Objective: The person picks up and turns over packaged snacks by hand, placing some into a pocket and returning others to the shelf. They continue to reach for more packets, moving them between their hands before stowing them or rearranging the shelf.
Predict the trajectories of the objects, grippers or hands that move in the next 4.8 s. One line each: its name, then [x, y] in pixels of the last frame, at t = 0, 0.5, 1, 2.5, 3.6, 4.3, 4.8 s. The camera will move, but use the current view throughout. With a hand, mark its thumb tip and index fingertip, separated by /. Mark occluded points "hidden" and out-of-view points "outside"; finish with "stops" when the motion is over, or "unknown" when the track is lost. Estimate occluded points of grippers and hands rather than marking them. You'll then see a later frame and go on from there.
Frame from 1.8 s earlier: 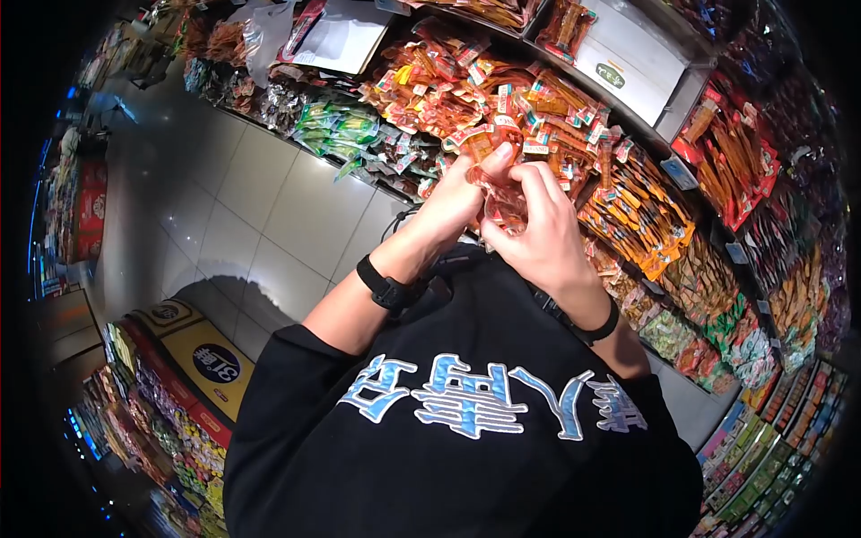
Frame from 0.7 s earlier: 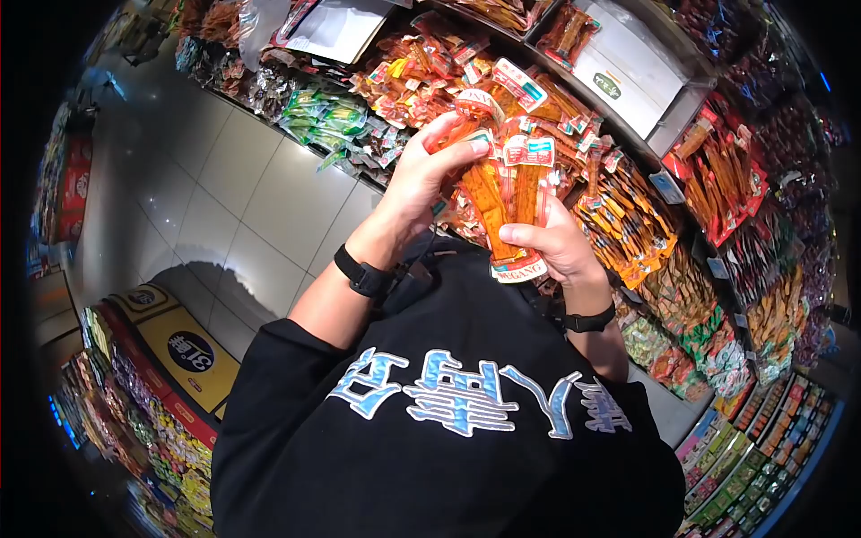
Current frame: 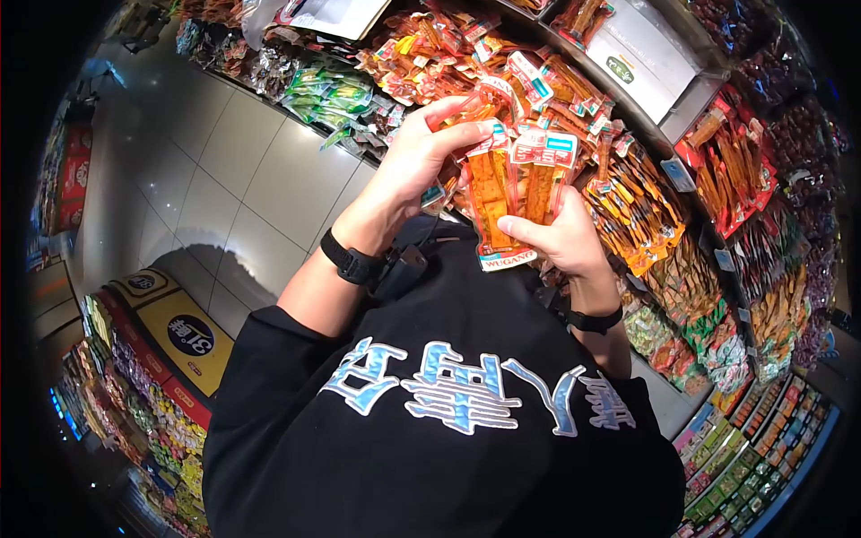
bunch of orange snack packets: [514, 182] [510, 185] [506, 190] [260, 224] [246, 218] [536, 165] [553, 145]
left hand: [486, 123]/[488, 112] [480, 132]/[493, 119] [474, 136]/[480, 126] [229, 168]/[253, 139] [210, 205]/[228, 149] [425, 165]/[448, 123] [478, 198]/[505, 134]
right hand: [502, 222]/[498, 189] [501, 223]/[492, 181] [496, 223]/[482, 185] [259, 222]/[244, 211] [241, 252]/[243, 204] [516, 173]/[521, 144] [534, 148]/[540, 138]

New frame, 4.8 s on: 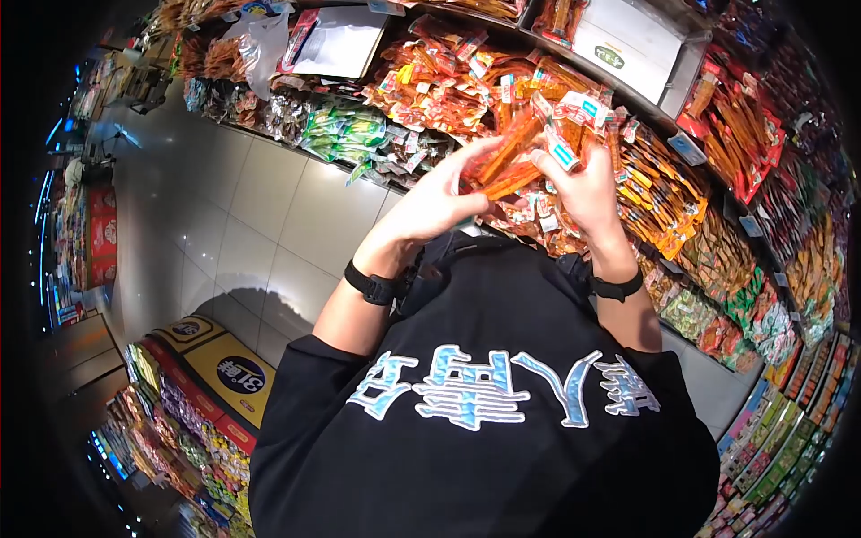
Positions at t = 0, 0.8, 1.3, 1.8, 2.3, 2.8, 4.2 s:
bunch of orange snack packets: [552, 145] [498, 142] [468, 147] [462, 150] [462, 178] [480, 187] [216, 241]
left hand: [490, 208]/[506, 144] [441, 137]/[428, 107] [414, 141]/[421, 106] [382, 128]/[385, 108] [413, 152]/[396, 123] [434, 184]/[423, 145] [170, 222]/[194, 208]
right hand: [535, 152]/[539, 141] [512, 173]/[503, 131] [490, 184]/[473, 154] [488, 190]/[478, 155] [468, 222]/[467, 184] [463, 187]/[462, 163] [217, 191]/[204, 205]

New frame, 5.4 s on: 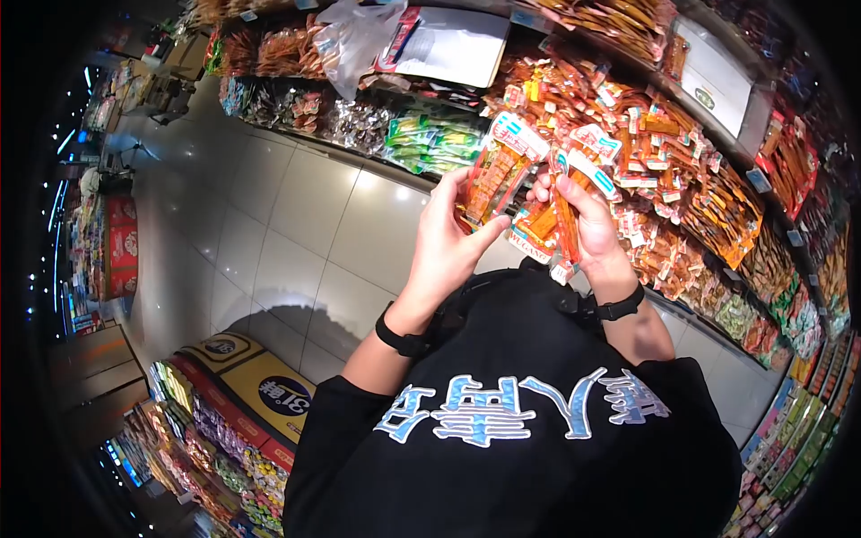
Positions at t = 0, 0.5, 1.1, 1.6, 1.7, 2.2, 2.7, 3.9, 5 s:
bunch of orange snack packets: [565, 195] [667, 167] [669, 166] [615, 117] [620, 114] [669, 80] [705, 85] [713, 87] [713, 82]
left hand: [505, 220]/[480, 174] [671, 209]/[649, 171] [676, 199]/[667, 166] [620, 141]/[615, 132] [608, 119]/[619, 118] [640, 90]/[638, 68] [596, 83]/[602, 75] [599, 92]/[604, 96] [582, 109]/[585, 113]
right hand: [562, 178]/[543, 164] [667, 157]/[670, 139] [677, 160]/[677, 152] [622, 149]/[634, 119] [621, 140]/[636, 113] [659, 86]/[675, 73] [689, 76]/[718, 78] [683, 69]/[686, 68] [676, 142]/[682, 105]

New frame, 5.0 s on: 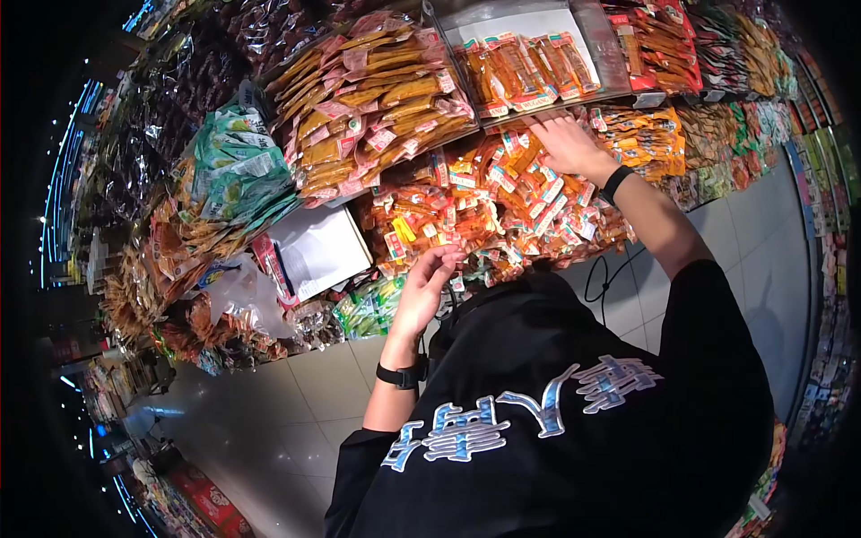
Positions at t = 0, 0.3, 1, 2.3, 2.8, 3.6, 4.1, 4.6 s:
yellow-orange Wugang snack packet: hidden hidden hidden [546, 143] [574, 158] [574, 50] stops
small stack of Wugang snack packets: hidden hidden hidden [566, 208] [576, 217] [546, 193] stops
left hand: [450, 260]/[456, 250] [473, 264]/[476, 257] [570, 243]/[565, 236] [553, 174]/[542, 178] [584, 169]/[583, 177] [546, 165]/[545, 163] stops
right hand: [550, 157]/[528, 114] [546, 158]/[531, 124] [564, 157]/[546, 138] [609, 69]/[598, 62] [581, 147]/[575, 129] [583, 75]/[579, 53] [554, 86]/[564, 63] [564, 79]/[569, 69]

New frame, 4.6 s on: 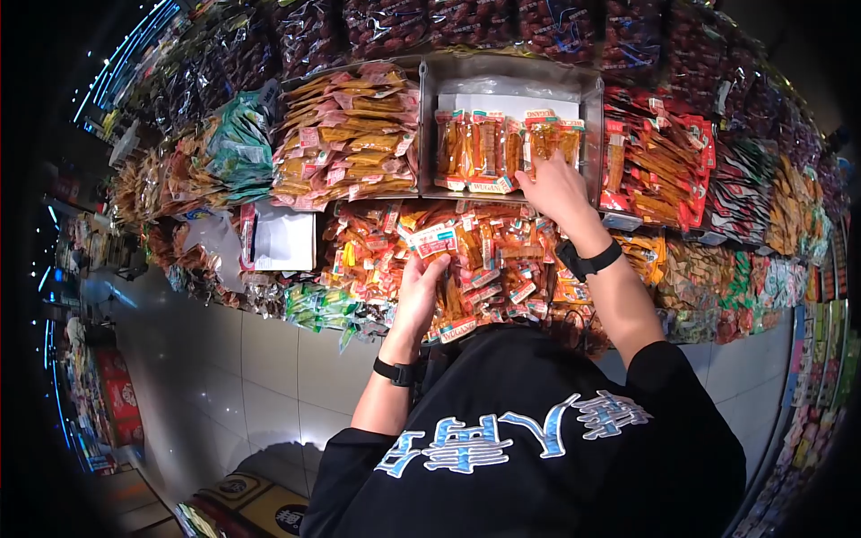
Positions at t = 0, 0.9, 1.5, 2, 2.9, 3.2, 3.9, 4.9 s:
small stack of Wugang snack packets: [445, 280] [489, 204] [528, 150] [527, 141] [519, 152] stops
left hand: [444, 254]/[452, 251] [480, 261]/[467, 218] [480, 251]/[474, 220] [508, 185]/[494, 163] [455, 294]/[457, 286] [457, 293]/[462, 285] [478, 299]/[476, 287] [484, 255]/[485, 254]
right hand: [524, 175]/[540, 166] [488, 217]/[496, 189] [531, 153]/[545, 134] [514, 168]/[507, 159] [516, 236]/[506, 215] [510, 218]/[497, 197] [518, 224]/[506, 206] [503, 236]/[506, 227]

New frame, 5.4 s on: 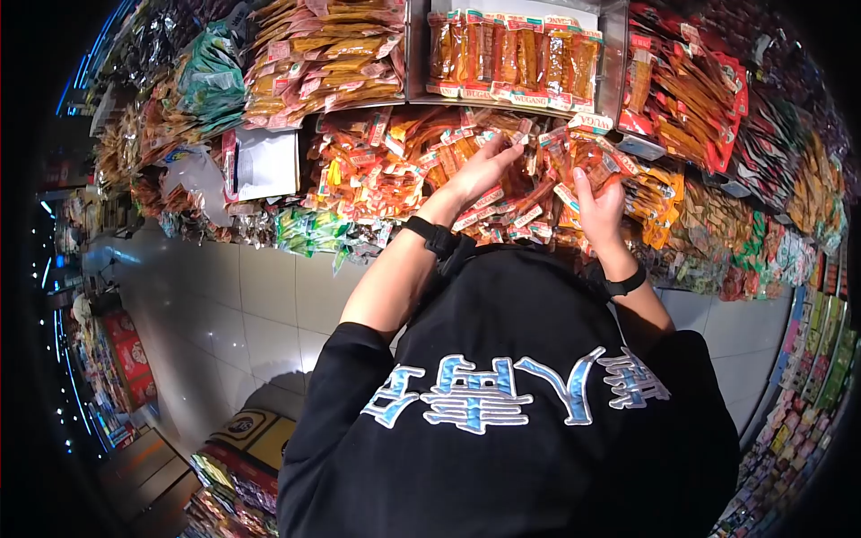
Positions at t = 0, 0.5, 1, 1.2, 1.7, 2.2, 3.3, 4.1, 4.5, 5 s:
bunch of red-orange snack packets: [500, 141] [467, 152] [440, 239] [451, 233] [454, 234] [452, 219] [418, 159] [385, 141] [439, 59] [486, 35]
orange Wugang snack packet: hidden hidden hidden hidden hidden [579, 227] [461, 164] [463, 44] [477, 32] hidden
left hand: [518, 145]/[499, 133] [486, 158]/[492, 169] [444, 206]/[455, 199] [452, 216]/[470, 200] [456, 218]/[475, 210] [457, 219]/[474, 207] [444, 165]/[442, 152] [394, 137]/[407, 122] [440, 76]/[437, 61] [496, 84]/[475, 42]
right hand: [577, 170]/[584, 159] [487, 225]/[485, 177] [568, 189]/[574, 162] [564, 187]/[574, 161] [553, 199]/[544, 168] [563, 200]/[575, 189] [457, 79]/[480, 48] [441, 79]/[452, 63] [463, 94]/[475, 56] [513, 77]/[521, 49]

